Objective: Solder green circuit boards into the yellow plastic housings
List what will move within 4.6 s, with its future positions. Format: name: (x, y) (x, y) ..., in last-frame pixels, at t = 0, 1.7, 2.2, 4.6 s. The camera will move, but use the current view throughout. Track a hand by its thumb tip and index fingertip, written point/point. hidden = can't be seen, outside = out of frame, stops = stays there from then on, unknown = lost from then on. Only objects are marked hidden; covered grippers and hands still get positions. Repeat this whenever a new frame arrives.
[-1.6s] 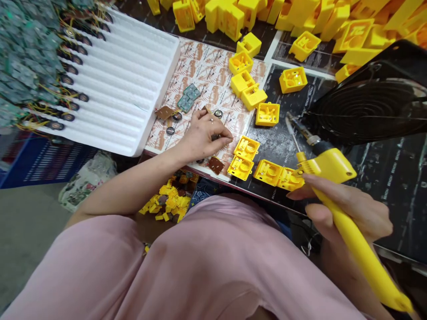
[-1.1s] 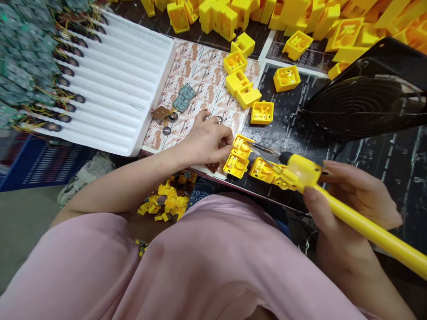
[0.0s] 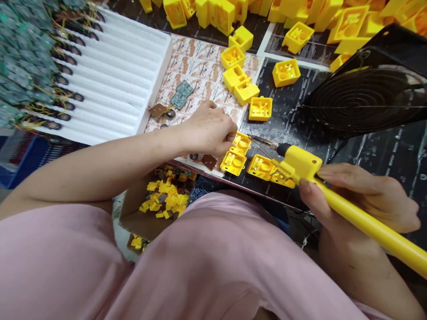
yellow soldering gun: (306, 169) hidden (287, 87) (305, 156)
yellow plastic housing: (241, 143) (242, 144) (235, 150) (235, 150)
yellow plastic housing: (260, 108) (260, 108) (251, 119) (242, 130)
left hand: (225, 142)/(223, 144) (233, 135)/(230, 138) (193, 99)/(199, 100) (230, 129)/(230, 130)

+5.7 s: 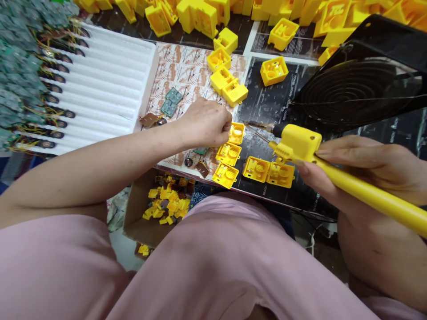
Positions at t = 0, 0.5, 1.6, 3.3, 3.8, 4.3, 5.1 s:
yellow soldering gun: (304, 149) (297, 151) (301, 158) hidden (326, 170) (275, 152) (261, 144)
yellow plastic housing: (280, 174) (280, 174) (280, 174) (280, 174) (280, 174) (266, 169) (287, 155)
green circuit board with wired parts: (169, 107) (169, 107) (169, 107) (169, 107) (169, 107) (169, 107) (185, 132)
left hand: (223, 133)/(220, 133) (221, 129)/(225, 127) (217, 128)/(224, 127) (227, 127)/(226, 126) (230, 181)/(249, 151) (154, 121)/(157, 126) (195, 145)/(193, 151)
right hand: (289, 161)/(308, 162) (286, 164)/(331, 125) (295, 164)/(326, 138) unknown

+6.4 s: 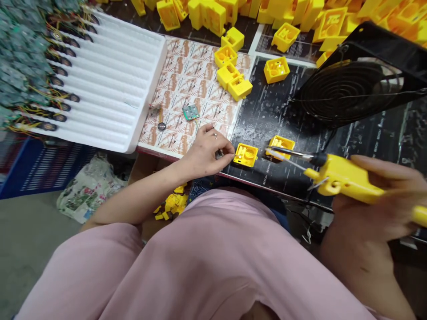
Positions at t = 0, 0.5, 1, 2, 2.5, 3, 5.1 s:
yellow soldering gun: (344, 179) (290, 188) (299, 189) (305, 180) (285, 181) (342, 163) hidden
yellow plastic housing: (246, 155) (248, 155) (249, 155) (245, 155) (247, 156) (247, 155) (245, 166)
yellow plastic housing: (281, 148) (281, 148) (281, 148) (281, 148) (281, 148) (281, 148) (241, 137)
green circuit board with wired parts: (191, 112) (191, 112) (191, 112) (191, 112) (191, 112) (191, 112) (221, 156)
left hand: (230, 154)/(229, 158) (232, 156)/(229, 159) (233, 154)/(228, 157) (236, 147)/(235, 148) (235, 145)/(234, 147) (234, 145)/(232, 146) (224, 132)/(228, 133)
right hand: (410, 193)/(367, 158) (287, 198)/(300, 202) (305, 209)/(309, 208) (296, 187)/(314, 174) (282, 192)/(294, 198) (314, 195)/(352, 147) unknown

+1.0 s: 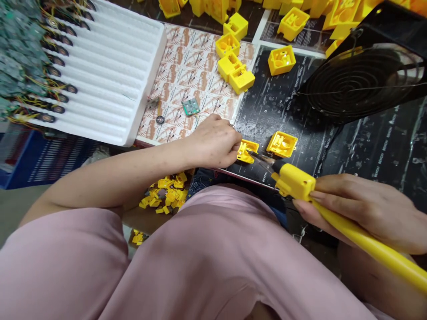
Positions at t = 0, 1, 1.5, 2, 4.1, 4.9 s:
yellow soldering gun: (299, 187) (305, 177) (285, 178) (347, 160) hidden (275, 155)
yellow plastic housing: (248, 150) (244, 151) (246, 151) (246, 151) (244, 162) (244, 162)
yellow plastic housing: (282, 144) (282, 144) (282, 144) (282, 144) (241, 132) (242, 134)
green circuit board with wired parts: (191, 107) (191, 107) (191, 107) (191, 107) (219, 151) (220, 152)
left hand: (232, 149)/(226, 153) (235, 142)/(234, 143) (235, 140)/(233, 143) (233, 140)/(231, 141) (223, 127)/(227, 128) (229, 125)/(227, 127)
right hand: (304, 208)/(309, 207) (296, 185)/(316, 172) (281, 190)/(293, 196) (314, 193)/(359, 143) unknown

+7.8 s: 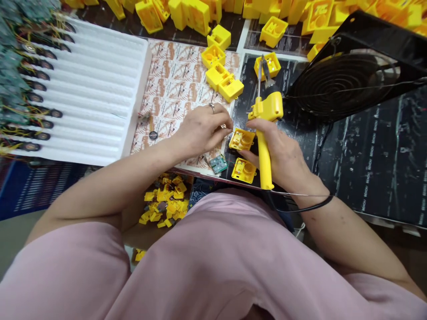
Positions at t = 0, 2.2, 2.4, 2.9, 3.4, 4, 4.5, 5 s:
yellow soldering gun: (267, 116) (311, 156) (339, 152) (333, 157) (306, 147) (281, 139) (287, 137) (297, 137)
yellow plastic housing: (218, 76) (218, 76) (218, 76) (218, 76) (238, 150) (222, 156) (220, 152) (237, 150)
yellow plastic housing: (231, 88) (231, 88) (231, 88) (231, 88) (254, 156) (256, 158) (259, 158) (259, 158)
left hand: (228, 130)/(229, 129) (231, 134)/(228, 137) (238, 141)/(246, 129) (208, 167)/(213, 154) (243, 163)/(250, 130) (221, 130)/(214, 126) (218, 163)/(232, 142) (195, 132)/(201, 113)
right hand: (241, 151)/(243, 126) (295, 168)/(317, 154) (324, 161)/(361, 142) (317, 165)/(362, 151) unknown

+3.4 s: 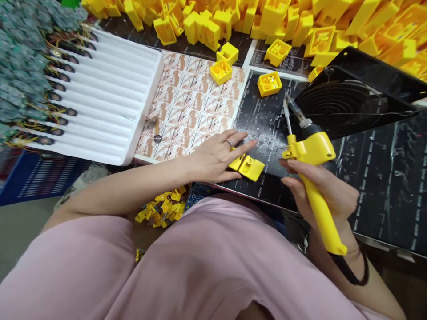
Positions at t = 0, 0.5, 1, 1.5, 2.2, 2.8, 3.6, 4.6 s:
yellow soldering gun: (299, 165) (276, 155) (282, 153) (291, 154) (252, 146) (273, 149) (350, 191) (295, 191)
yellow plastic housing: (236, 160) (220, 165) (219, 161) (236, 160) (236, 164) (237, 165) stops
yellow plastic housing: (252, 167) (252, 170) (255, 171) (255, 171) (256, 170) (257, 169) (260, 168) (260, 168)
left hand: (240, 173)/(250, 142) (222, 141)/(216, 135) (217, 171)/(232, 152) (197, 140)/(205, 123) (205, 141)/(205, 131) (211, 155)/(214, 148) (229, 154)/(229, 155) (231, 154)/(227, 156)

